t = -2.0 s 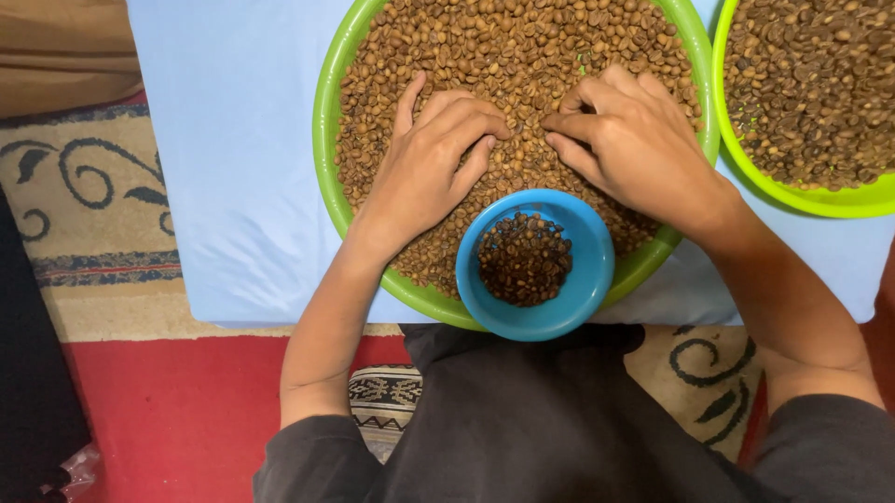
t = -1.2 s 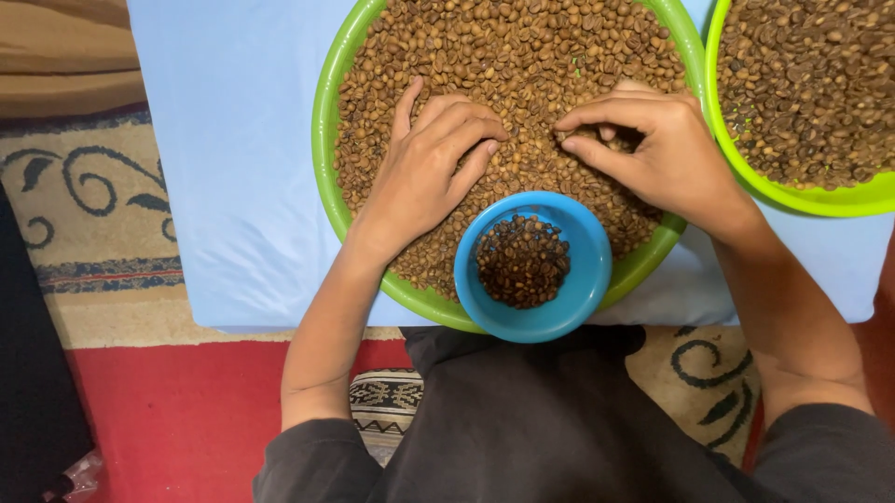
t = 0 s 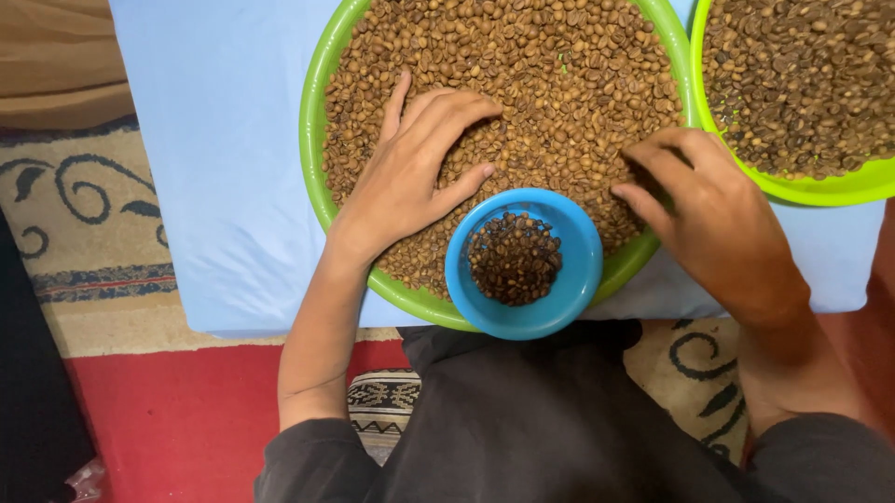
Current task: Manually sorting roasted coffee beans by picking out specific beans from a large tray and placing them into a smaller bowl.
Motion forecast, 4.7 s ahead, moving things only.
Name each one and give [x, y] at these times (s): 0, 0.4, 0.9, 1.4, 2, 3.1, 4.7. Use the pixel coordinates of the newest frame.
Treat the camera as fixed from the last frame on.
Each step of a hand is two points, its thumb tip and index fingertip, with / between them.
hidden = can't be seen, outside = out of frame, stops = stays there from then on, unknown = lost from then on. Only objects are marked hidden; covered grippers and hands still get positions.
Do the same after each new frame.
left hand: [492, 169]/[495, 110] [490, 160]/[488, 126] [502, 161]/[492, 77] [492, 155]/[493, 117] [466, 150]/[475, 130] [487, 137]/[437, 47] [496, 158]/[479, 73]
right hand: [618, 194]/[627, 147] [602, 180]/[610, 112] [543, 144]/[505, 75] [588, 119]/[577, 81] [586, 84]/[590, 63] [497, 145]/[502, 37] [479, 30]/outside

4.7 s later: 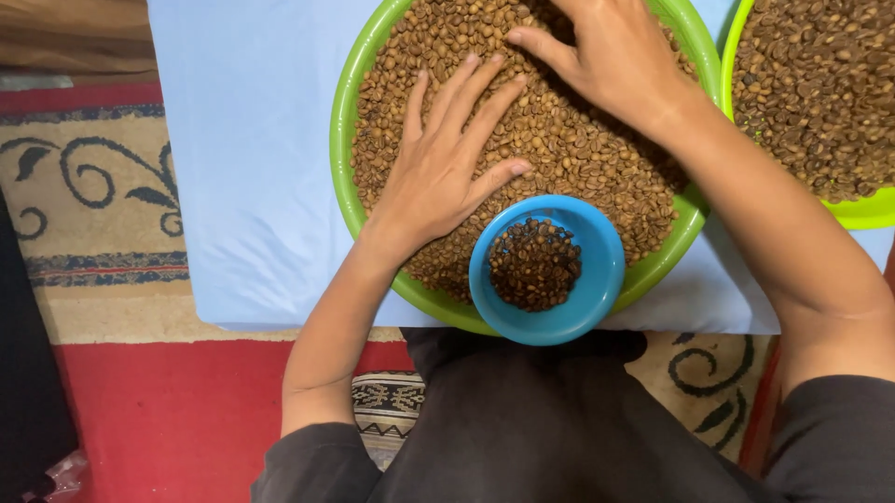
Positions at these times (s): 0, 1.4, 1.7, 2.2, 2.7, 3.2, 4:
left hand: [526, 162]/[515, 78] [501, 150]/[497, 97] [473, 189]/[452, 123] [485, 183]/[467, 115] [521, 139]/[525, 74] [448, 186]/[420, 112] [488, 173]/[461, 109]
right hand: [518, 36]/outside [587, 157]/[577, 125] [632, 168]/[619, 141] [634, 195]/[629, 129] [601, 142]/[553, 93] [519, 136]/[509, 58] [521, 150]/[493, 107]

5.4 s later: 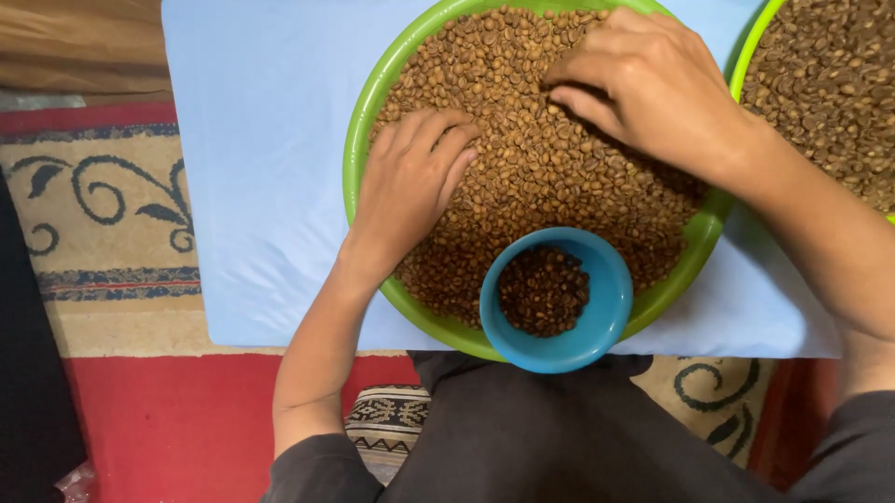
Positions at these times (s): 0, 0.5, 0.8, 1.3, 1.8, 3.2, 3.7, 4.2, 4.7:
pinch of roasted coffee beans: [547, 91] [521, 71] [526, 70] [561, 119] [563, 130] [552, 144] [569, 212] [547, 263] hidden
roasted coffee bean: hidden hidden hidden hidden hidden [514, 162] [529, 226] [523, 261] hidden
left hand: [473, 149]/[470, 126] [465, 153]/[466, 122] [471, 155]/[464, 124] [464, 133]/[459, 105] [498, 92]/[495, 76] [503, 171]/[508, 161] [524, 235]/[528, 225] [516, 275]/[509, 267] [524, 203]/[530, 186]
right hand: [561, 96]/[559, 78] [527, 76]/[525, 59] [532, 72]/[535, 60] [574, 128]/[565, 89] [575, 136]/[572, 122] [562, 151]/[557, 127] [584, 220]/[574, 205] [566, 277]/[547, 258] [569, 185]/[570, 172]

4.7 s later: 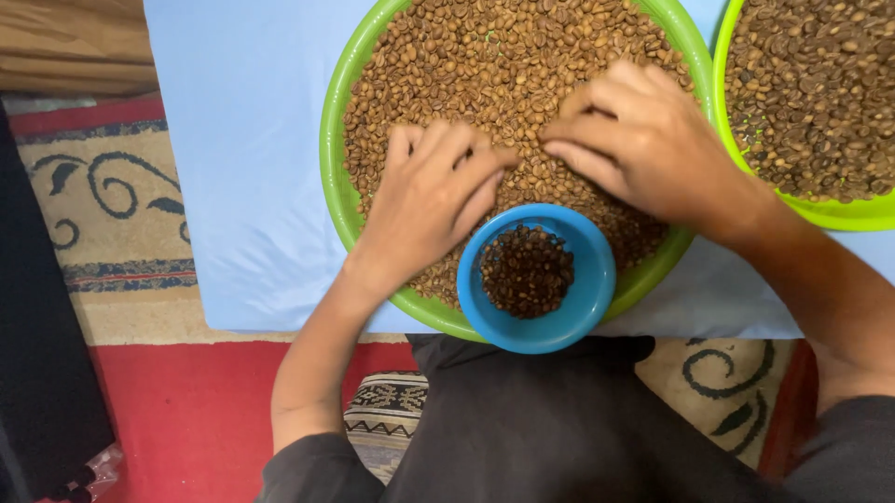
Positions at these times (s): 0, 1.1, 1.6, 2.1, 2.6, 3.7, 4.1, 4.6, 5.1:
pinch of roasted coffee beans: hidden [572, 52] [582, 53] [570, 35] [543, 25] [517, 235] hidden hidden hidden
left hand: [503, 171]/[508, 152] [511, 100]/[514, 91] [528, 143]/[527, 123] [502, 236]/[510, 216] [510, 250]/[529, 221] [467, 46]/[451, 9] [492, 113]/[482, 74] [451, 188]/[408, 122] [478, 156]/[416, 84]
right hand: [551, 150]/[552, 137] [588, 56]/[580, 41] [596, 58]/[592, 41] [586, 42]/[585, 19] [555, 29]/[558, 8] [544, 248]/[523, 236] [540, 270]/[521, 250] [587, 184]/[616, 99] [524, 137]/[558, 22]

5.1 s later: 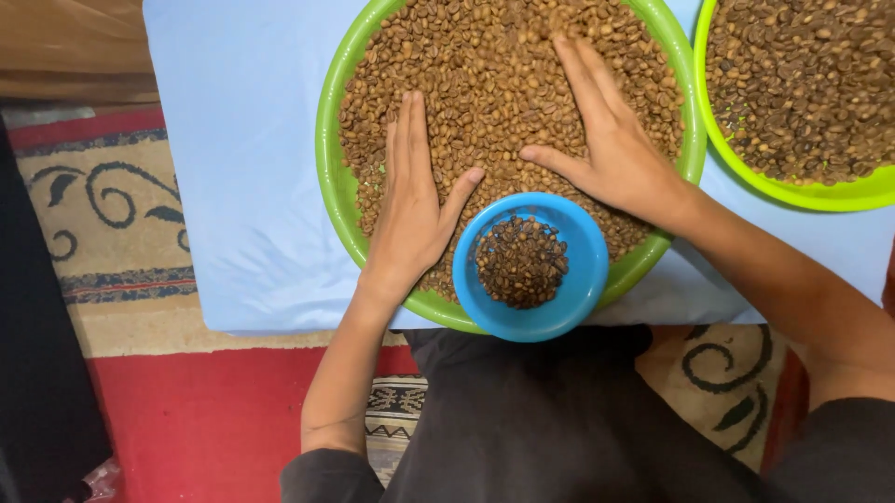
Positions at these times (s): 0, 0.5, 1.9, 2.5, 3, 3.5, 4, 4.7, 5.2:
pinch of roasted coffee beans: hidden hidden hidden [457, 118] [462, 127] [477, 119] [536, 217] [527, 238] [533, 252]
left hand: [479, 173]/[415, 104] [478, 141]/[419, 64] [473, 196]/[457, 151] [427, 156]/[420, 129] [440, 143]/[437, 130] [442, 161]/[443, 144] [471, 163]/[470, 150] [496, 218]/[492, 186] [500, 268]/[498, 257]
right hand: [524, 153]/[556, 41] [488, 153]/[445, 89] [576, 151]/[576, 136] [487, 117]/[462, 111] [480, 133]/[469, 117] [489, 122]/[485, 110] [546, 226]/[540, 212] [539, 245]/[529, 237] [554, 267]/[534, 247]

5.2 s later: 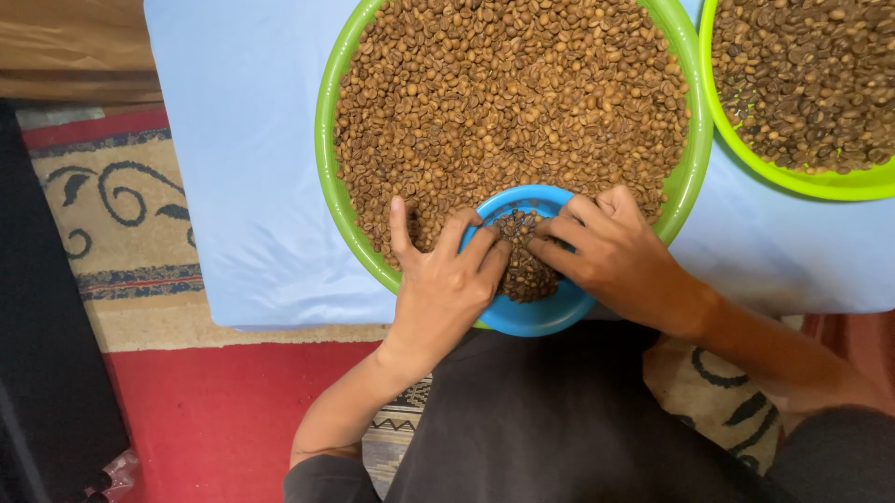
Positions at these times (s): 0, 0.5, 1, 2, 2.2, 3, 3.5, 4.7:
roasted coffee bean: hidden hidden hidden [528, 141] [513, 148] [531, 189] [531, 221] hidden
left hand: [497, 254]/[495, 243] [484, 212]/[498, 181] [526, 159]/[519, 143] [491, 170]/[484, 153] [490, 175]/[482, 157] [471, 179]/[473, 160] [499, 247]/[488, 238] [459, 207]/[448, 121]
right hand: [553, 252]/[532, 232] [619, 203]/[616, 153] [603, 204]/[597, 120] [542, 150]/[536, 134] [524, 154]/[519, 137] [542, 199]/[534, 186] [546, 238]/[529, 222] [606, 193]/[581, 97]

